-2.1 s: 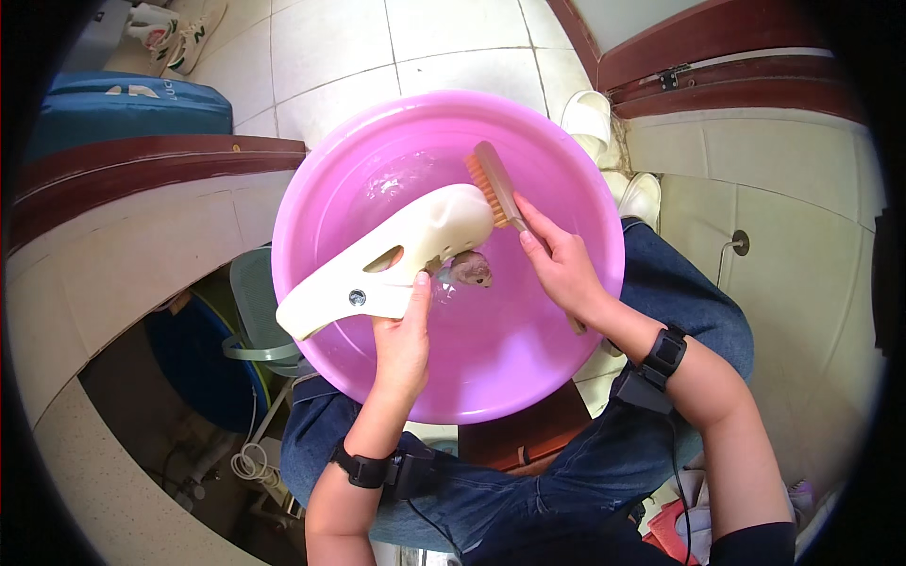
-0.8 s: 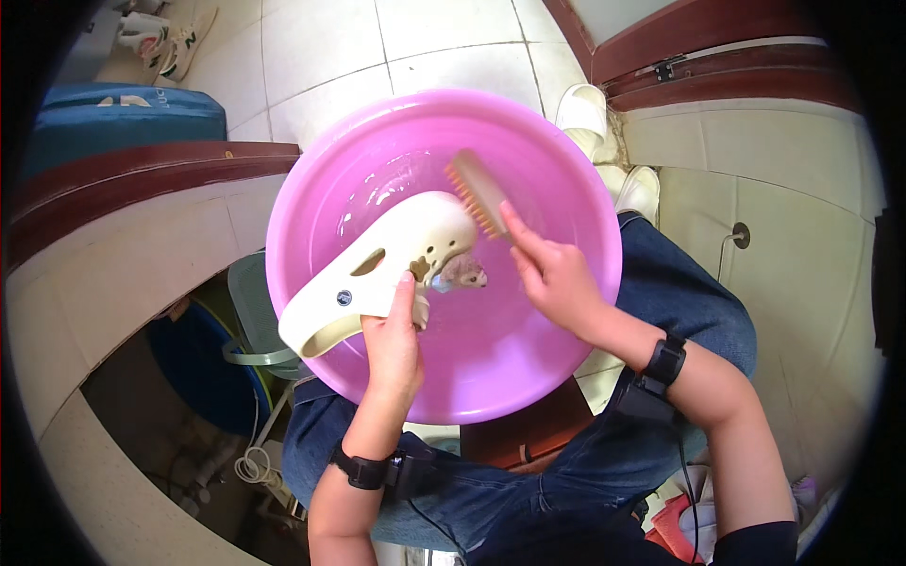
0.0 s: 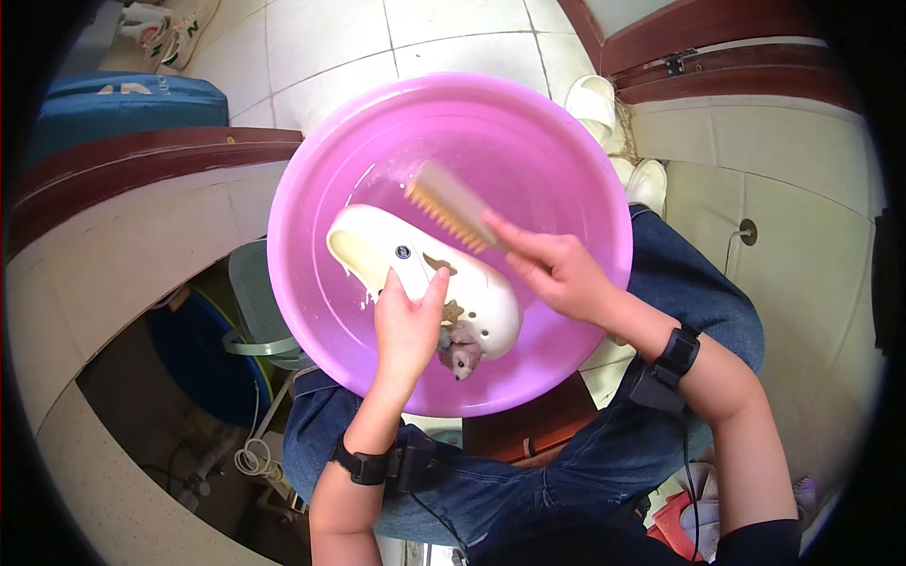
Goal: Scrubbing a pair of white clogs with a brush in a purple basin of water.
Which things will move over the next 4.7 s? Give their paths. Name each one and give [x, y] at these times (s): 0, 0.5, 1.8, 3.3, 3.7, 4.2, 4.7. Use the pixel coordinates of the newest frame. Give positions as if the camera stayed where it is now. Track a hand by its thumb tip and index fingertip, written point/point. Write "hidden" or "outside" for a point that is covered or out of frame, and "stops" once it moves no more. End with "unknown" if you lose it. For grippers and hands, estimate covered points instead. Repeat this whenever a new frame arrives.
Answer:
white clog with plush bear charm: [430, 280] [434, 281] [422, 252] [417, 252] [418, 257] [413, 239] [411, 239]
scrub brush with yellow bristles: [467, 215] [463, 248] [519, 197] [491, 250] [495, 255] [487, 228] [479, 225]
left hand: [439, 273]/[423, 263] [447, 279]/[432, 265] [380, 260]/[402, 244] [389, 274]/[416, 250] [397, 277]/[435, 260] [399, 250]/[438, 249] [412, 247]/[436, 251]
right hand: [514, 255]/[493, 213] [511, 281]/[481, 243] [532, 236]/[528, 207] [468, 281]/[486, 223] [467, 289]/[486, 228] [459, 264]/[485, 208] [455, 257]/[476, 209]

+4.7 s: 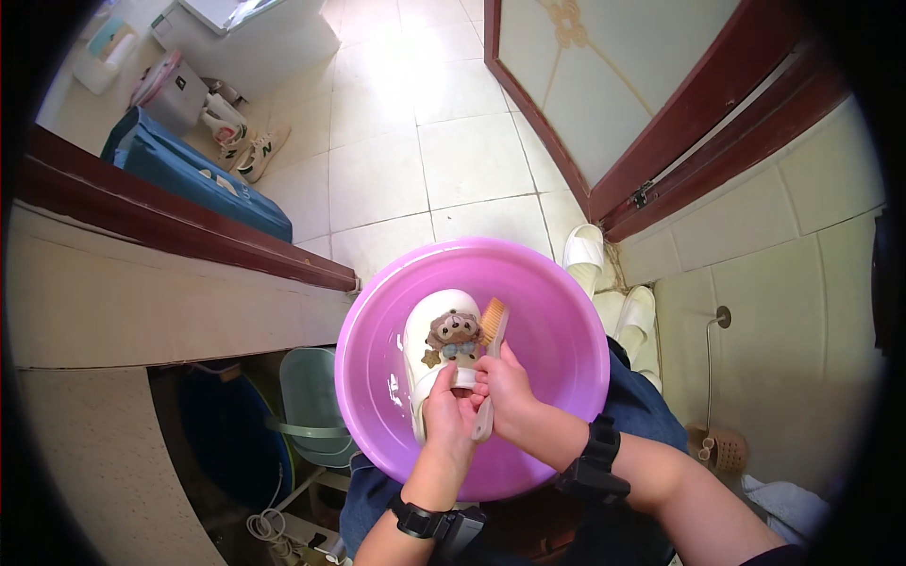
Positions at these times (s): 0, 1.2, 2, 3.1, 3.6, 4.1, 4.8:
white clog with plush bear charm: [444, 354] [447, 351] [436, 383] stops
scrub brush with yellow bristles: [494, 345] [498, 343] [533, 354] [462, 344] [485, 332] [462, 351] [457, 361]
left hand: [445, 358]/[462, 363] [448, 362]/[461, 358] [444, 381]/[451, 376] [471, 382]/[468, 371] stops
right hand: [476, 366]/[492, 336] [480, 363]/[488, 335] [537, 367]/[538, 348] [492, 375]/[478, 337] [516, 367]/[494, 331] [496, 385]/[471, 349] [497, 392]/[469, 358]

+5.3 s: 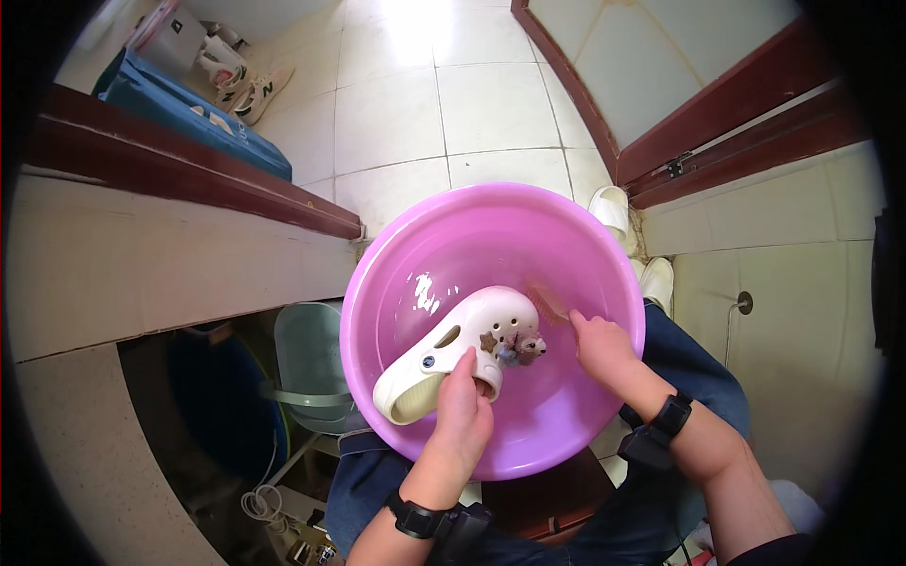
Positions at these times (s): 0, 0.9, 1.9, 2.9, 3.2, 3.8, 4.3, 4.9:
white clog with plush bear charm: [456, 348] [446, 350] [436, 338] [445, 343] [460, 330] [492, 341] [493, 350] [481, 319]
scrub brush with yellow bristles: [558, 308] [500, 302] [536, 330] [520, 292] [533, 306] [503, 278] [516, 268] [541, 334]
left hand: [466, 347]/[472, 342] [463, 346]/[481, 344] [451, 341]/[467, 336] [472, 343]/[486, 343] [490, 331]/[505, 345] [508, 345]/[506, 350] [507, 349]/[504, 353] [505, 343]/[497, 363]
right hand: [580, 338]/[577, 319] [540, 350]/[524, 307] [557, 345]/[550, 327] [551, 328]/[541, 292] [561, 339]/[553, 318] [558, 324]/[531, 285] [558, 312]/[537, 277] [568, 356]/[554, 337]

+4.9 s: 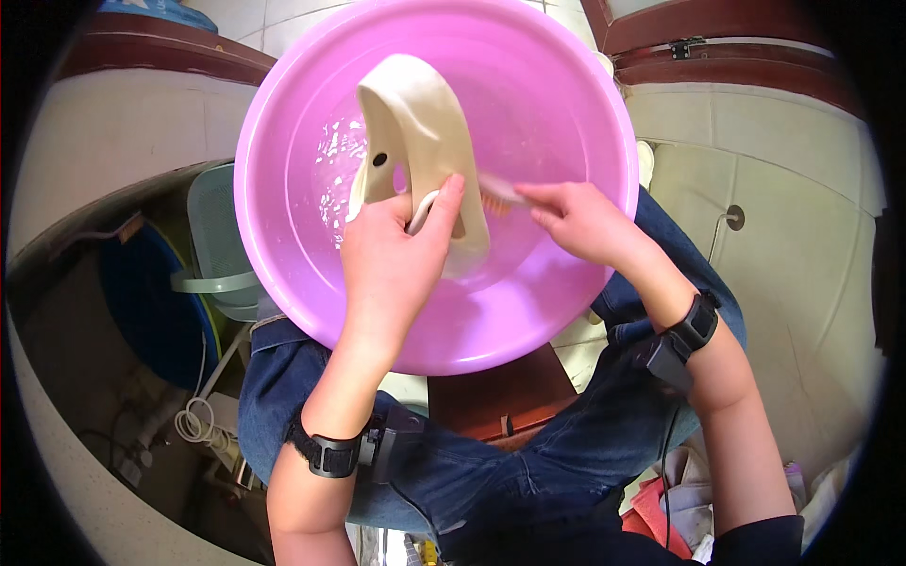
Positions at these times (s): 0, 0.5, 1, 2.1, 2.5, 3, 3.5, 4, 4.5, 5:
white clog with plush bear charm: [422, 158] [425, 204] [429, 211] [407, 145] [397, 178] [403, 179] [386, 177] [368, 164] [381, 154] [374, 166]
scrub brush with yellow bristles: [503, 192] [487, 102] [471, 110] [518, 125] [513, 147] [461, 150] [473, 128] [487, 181] [472, 71] [420, 136]
left hand: [454, 193]/[443, 222] [447, 208]/[422, 171] [449, 217]/[426, 186] [460, 178]/[450, 159] [352, 155]/[403, 154] [378, 174]/[408, 196] [380, 185]/[396, 211] [348, 187]/[373, 199] [286, 155]/[353, 119] [303, 157]/[343, 133]
right hand: [535, 224]/[519, 198] [539, 154]/[523, 104] [541, 170]/[515, 118] [555, 167]/[542, 139] [546, 188]/[532, 153] [546, 209]/[516, 147] [540, 170]/[511, 129] [523, 199]/[513, 177] [540, 158]/[524, 86] [523, 199]/[478, 139]

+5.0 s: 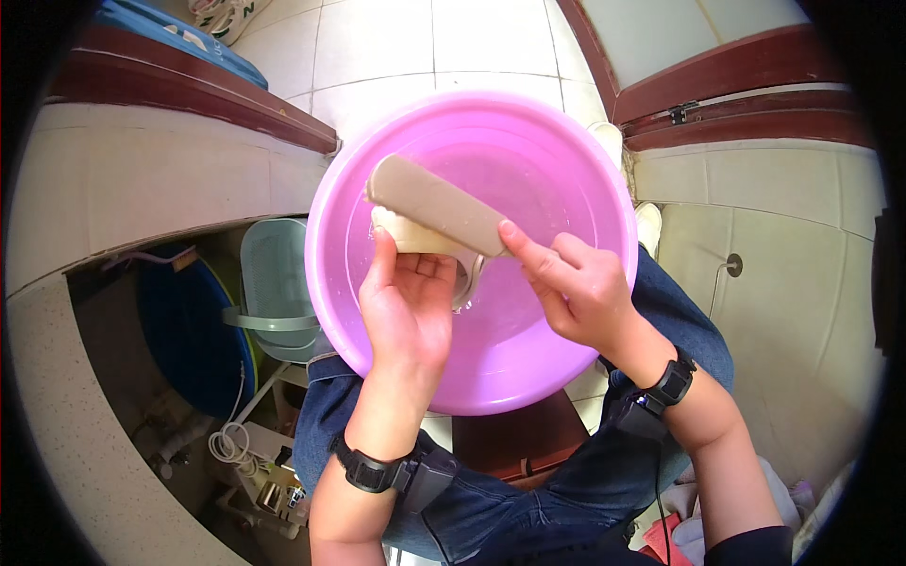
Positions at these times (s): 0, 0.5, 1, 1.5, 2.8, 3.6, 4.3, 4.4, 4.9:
white clog with plush bear charm: [428, 241] [445, 250] [439, 267] [438, 258] [426, 258] [419, 254] [452, 203] [446, 187] [474, 147]
scrub brush with yellow bristles: [464, 221] [478, 194] [542, 238] [478, 220] [521, 187] [528, 179] [541, 141] [534, 128] [574, 108]
left hand: [373, 229]/[403, 212] [365, 239]/[392, 226] [379, 238]/[407, 233] [402, 232]/[425, 228] [462, 317]/[440, 338] [430, 263]/[428, 264] [421, 223]/[440, 206] [430, 218]/[442, 199] [503, 233]/[487, 196]
right hand: [539, 268]/[507, 226] [533, 262]/[508, 216] [559, 267]/[550, 239] [545, 276]/[516, 227] [563, 236]/[548, 193] [563, 226]/[547, 192] [572, 198]/[571, 151] [557, 192]/[558, 162] [506, 173]/[545, 125]

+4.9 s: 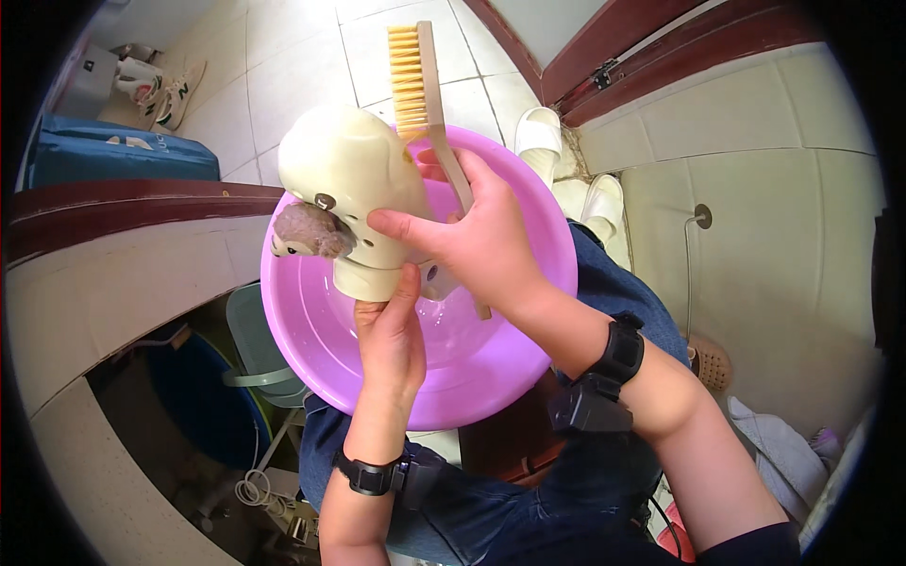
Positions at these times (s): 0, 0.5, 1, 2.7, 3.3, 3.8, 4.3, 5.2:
white clog with plush bear charm: [357, 198] [371, 178] [382, 204] [412, 183] [399, 201] [461, 133] [511, 121] [447, 104]
scrub brush with yellow bristles: [435, 130] [438, 112] [469, 115] [487, 103] [437, 131] [538, 69] [526, 96] [578, 168]
left hand: [407, 266]/[391, 234] [411, 264]/[414, 233] [348, 266]/[371, 248] [410, 271]/[394, 250] [389, 263]/[390, 260] [414, 254]/[402, 234] [464, 291]/[438, 260] [454, 315]/[429, 285]
right hand: [376, 220]/[419, 153] [392, 224]/[414, 142] [428, 252]/[436, 154] [438, 193]/[450, 143] [422, 236]/[469, 197] [522, 150]/[534, 136] [544, 124]/[543, 113] [591, 199]/[593, 195]

